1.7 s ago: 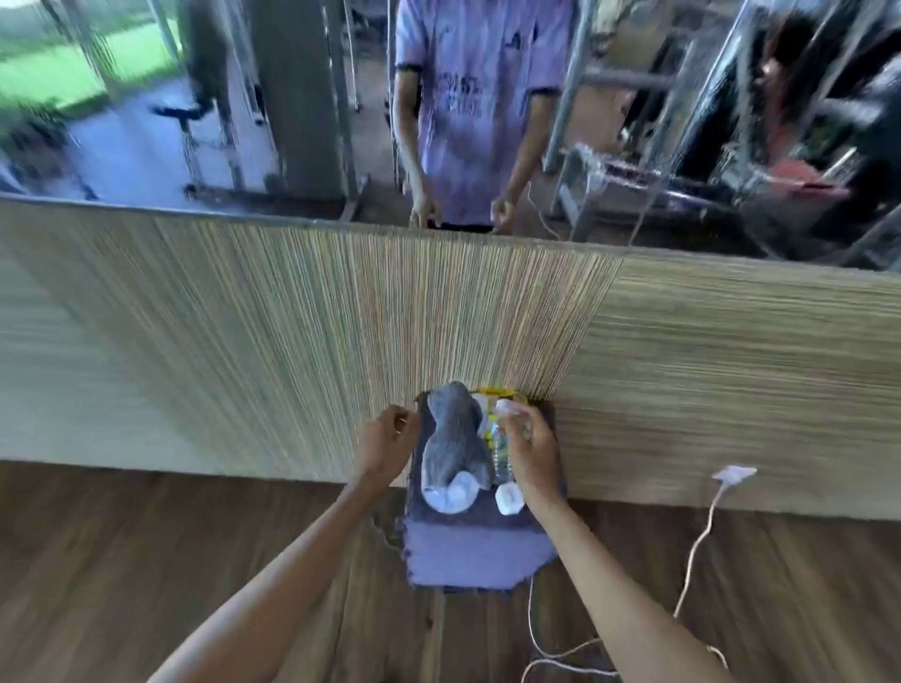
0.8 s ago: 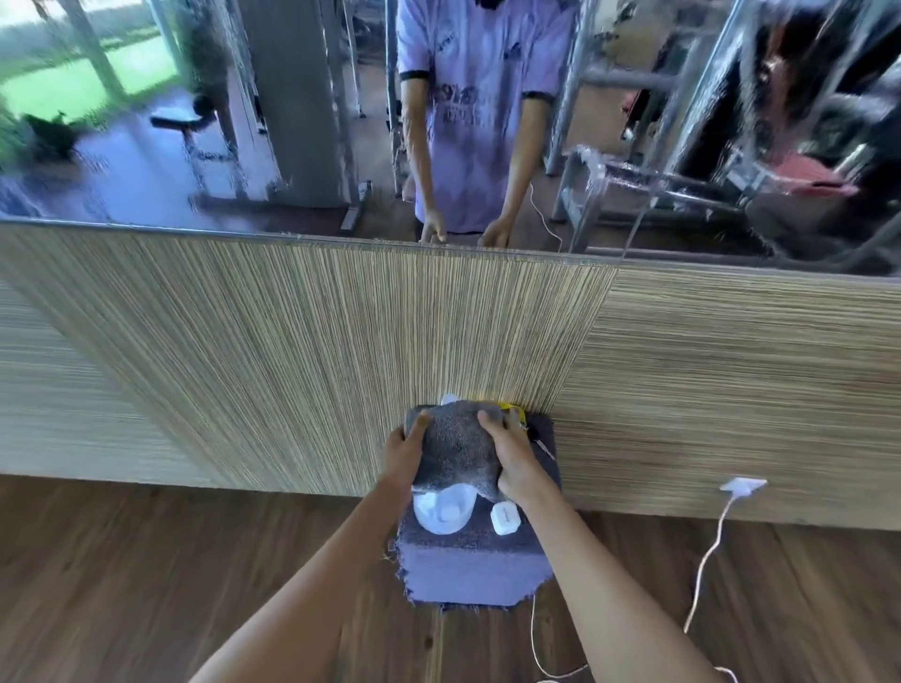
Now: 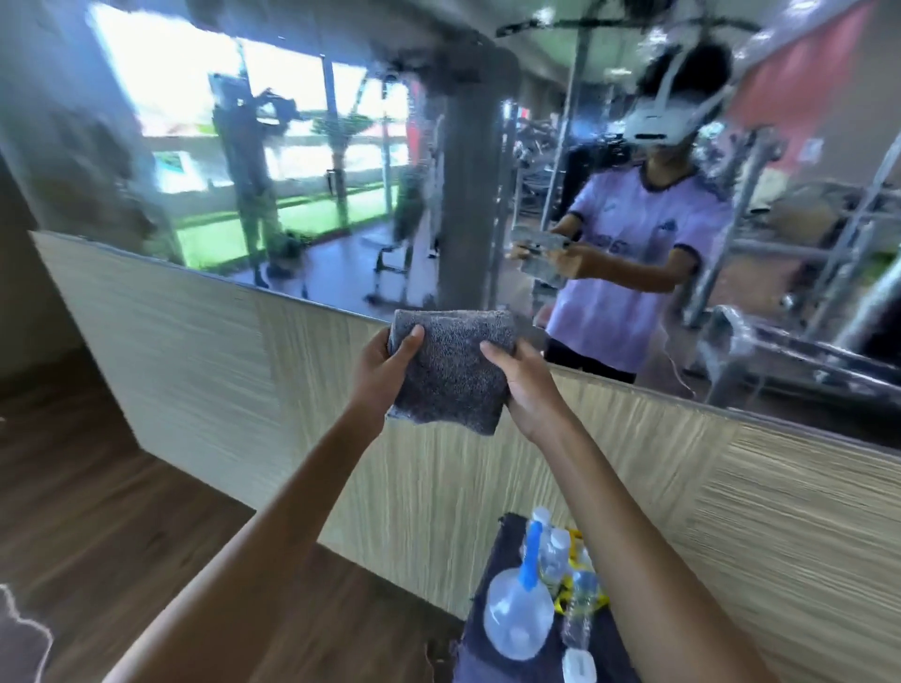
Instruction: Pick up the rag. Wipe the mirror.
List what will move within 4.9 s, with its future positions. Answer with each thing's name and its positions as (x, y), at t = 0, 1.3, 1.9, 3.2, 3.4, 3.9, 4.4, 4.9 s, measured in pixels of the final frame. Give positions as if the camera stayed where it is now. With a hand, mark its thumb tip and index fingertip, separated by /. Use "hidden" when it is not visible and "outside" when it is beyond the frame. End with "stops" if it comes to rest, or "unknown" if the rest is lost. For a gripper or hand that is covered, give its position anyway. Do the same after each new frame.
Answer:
gray cloth rag: (450, 369) (127, 284) (100, 98) outside outside outside outside outside
left hand: (416, 330)/(420, 343) (73, 272)/(82, 284) (72, 127)/(63, 108) outside outside outside stops
right hand: (471, 349)/(469, 336) (121, 271)/(120, 270) (111, 94)/(90, 81) outside outside outside outside outside

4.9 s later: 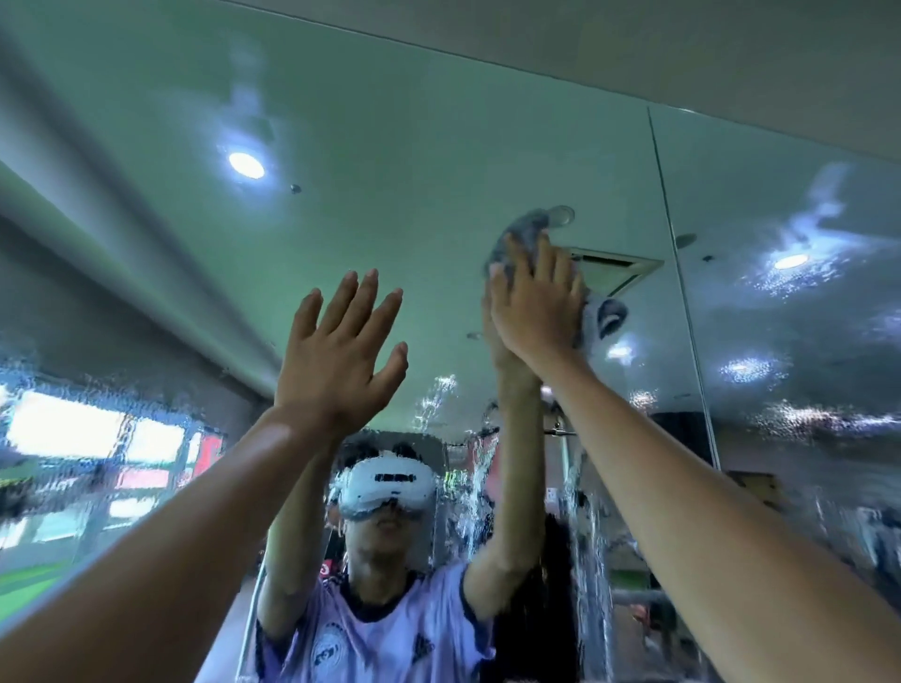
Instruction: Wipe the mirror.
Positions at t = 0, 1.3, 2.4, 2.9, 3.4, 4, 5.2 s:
gray cloth rag: (546, 284) (566, 454) (543, 442) (547, 446) (519, 407) (564, 334) (469, 341)
left hand: (400, 344)/(392, 291) (404, 460)/(377, 390) (389, 515)/(370, 437) (389, 501)/(370, 436) (400, 364)/(390, 304) (406, 331)/(392, 280) (385, 352)/(373, 296)
right hand: (506, 262)/(519, 238) (523, 444)/(523, 389) (485, 427)/(498, 374) (477, 454)/(477, 398) (476, 416)/(470, 362) (527, 319)/(530, 278) (436, 365)/(418, 318)

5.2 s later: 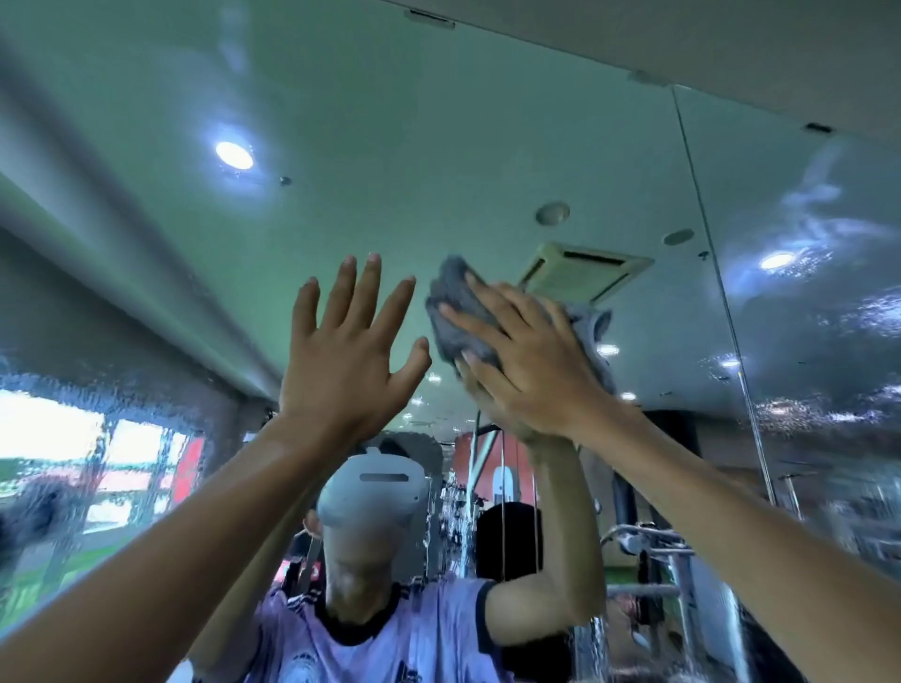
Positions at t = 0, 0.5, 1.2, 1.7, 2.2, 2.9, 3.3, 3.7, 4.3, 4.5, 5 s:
gray cloth rag: (507, 327) (536, 434) (579, 468) (571, 577) outside (627, 634) outside outside outside outside outside
left hand: (417, 338)/(400, 278) (411, 424)/(399, 359) (417, 516)/(408, 450) (420, 597)/(416, 514) (417, 626)/(415, 535) outside/(421, 609) outside outside outside outside outside
right hand: (471, 353)/(450, 302) (511, 444)/(490, 387) (519, 454)/(529, 394) (497, 607)/(503, 526) outside/(496, 620) (545, 623)/(564, 546) outside/(543, 635) outside outside outside outside

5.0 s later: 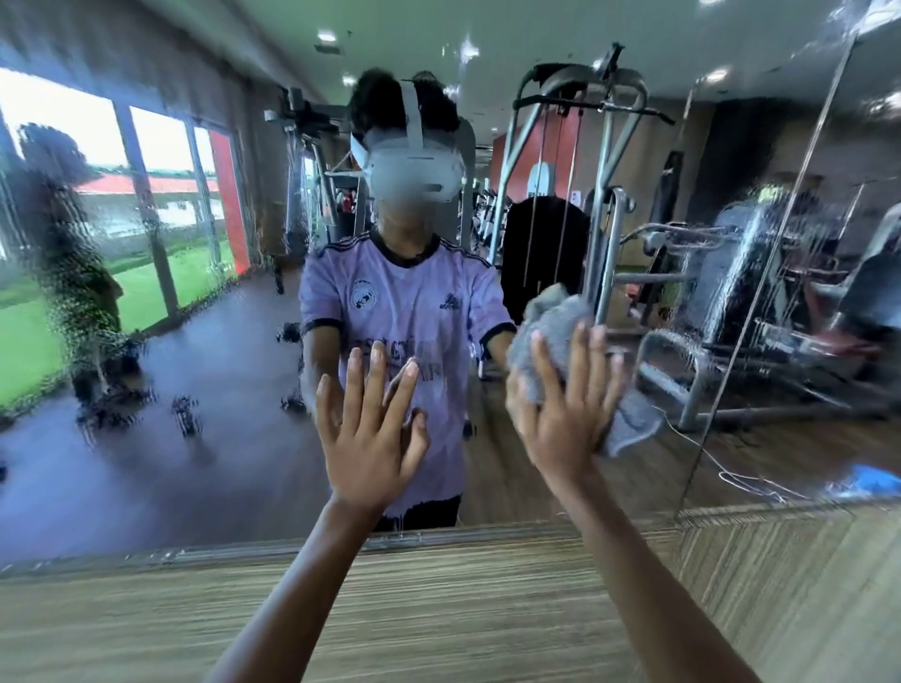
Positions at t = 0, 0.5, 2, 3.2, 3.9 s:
gray cloth rag: (574, 370) (541, 417) (556, 403) outside outside
left hand: (413, 405)/(404, 358) (429, 465)/(419, 420) (414, 371)/(408, 313) outside outside
right hand: (522, 366)/(543, 323) (490, 431)/(500, 393) (519, 423)/(500, 386) outside outside

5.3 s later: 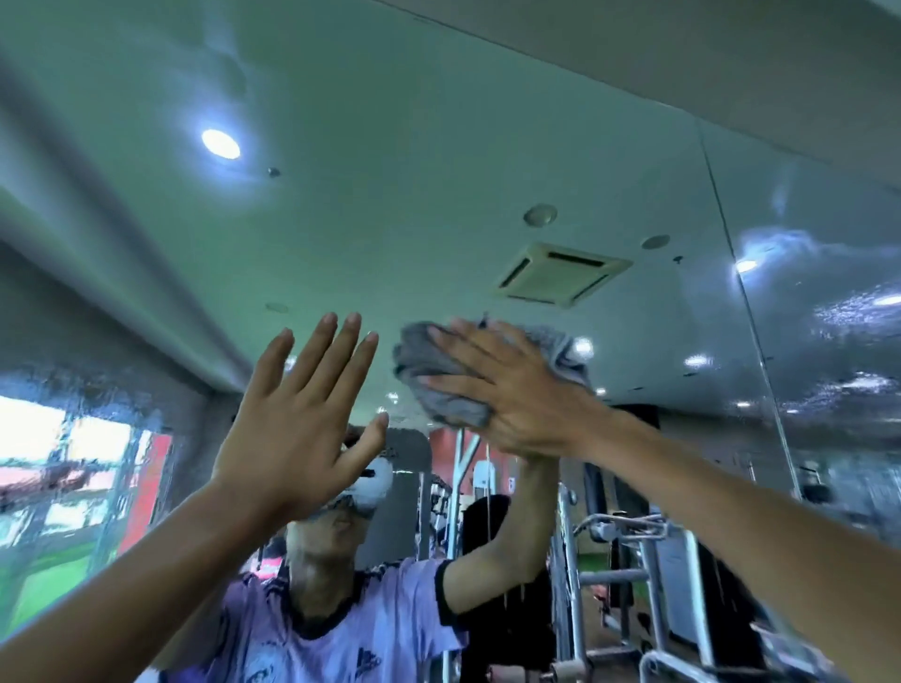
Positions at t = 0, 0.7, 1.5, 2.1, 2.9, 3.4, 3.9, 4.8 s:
gray cloth rag: (479, 372) (511, 371) (567, 414) (490, 588) (493, 603) (537, 543) (544, 597) outside
left hand: (376, 410)/(356, 336) (380, 479)/(357, 399) (376, 513)/(352, 436) (354, 601)/(343, 513) (351, 623)/(341, 533) (347, 649)/(340, 556) (340, 668)/(335, 571) outside/(317, 679)
right hand: (466, 387)/(438, 340) (456, 375)/(457, 319) (519, 388)/(528, 342) (449, 643)/(405, 590) (452, 656)/(409, 603) (481, 550)/(474, 488) (484, 586)/(490, 515) outside

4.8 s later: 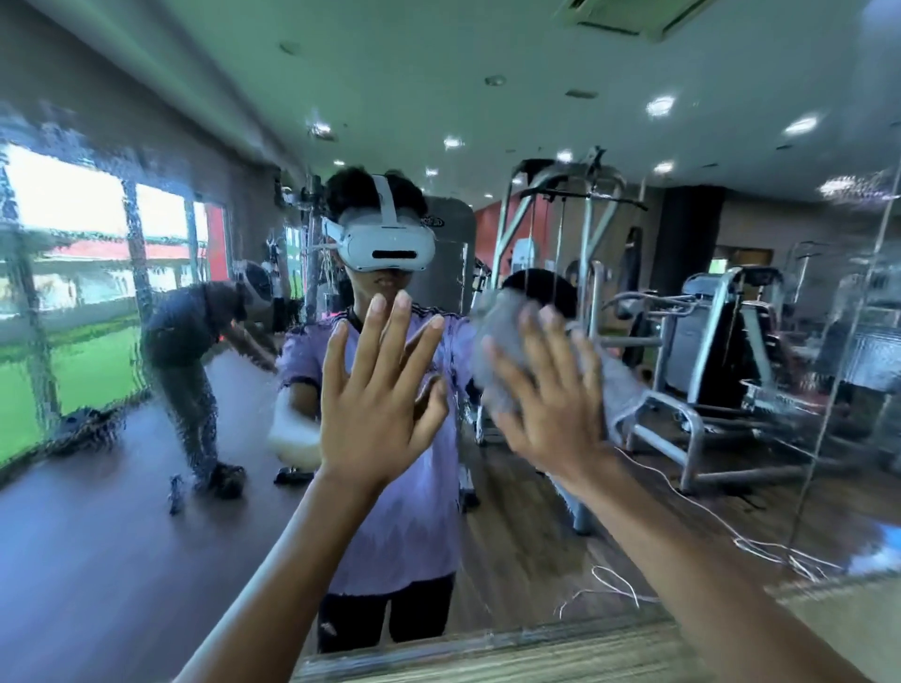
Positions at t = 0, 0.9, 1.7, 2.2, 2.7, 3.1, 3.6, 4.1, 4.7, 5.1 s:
gray cloth rag: (549, 369) (523, 474) (509, 536) (521, 565) (539, 490) (535, 418) (555, 328) (612, 159) (550, 78) outside
left hand: (428, 374)/(418, 316) (393, 452)/(382, 398) (391, 496)/(386, 444) (399, 522)/(399, 469) (402, 495)/(395, 437) (384, 398)/(385, 339) (373, 323)/(365, 257) (405, 182)/(404, 108) outside outside
right hand: (497, 394)/(489, 343) (483, 495)/(464, 454) (466, 565)/(452, 528) (497, 581)/(480, 552) (505, 517)/(479, 483) (492, 446)/(465, 409) (513, 320)/(491, 271) (562, 130)/(571, 76) (496, 114)/(473, 30) outside

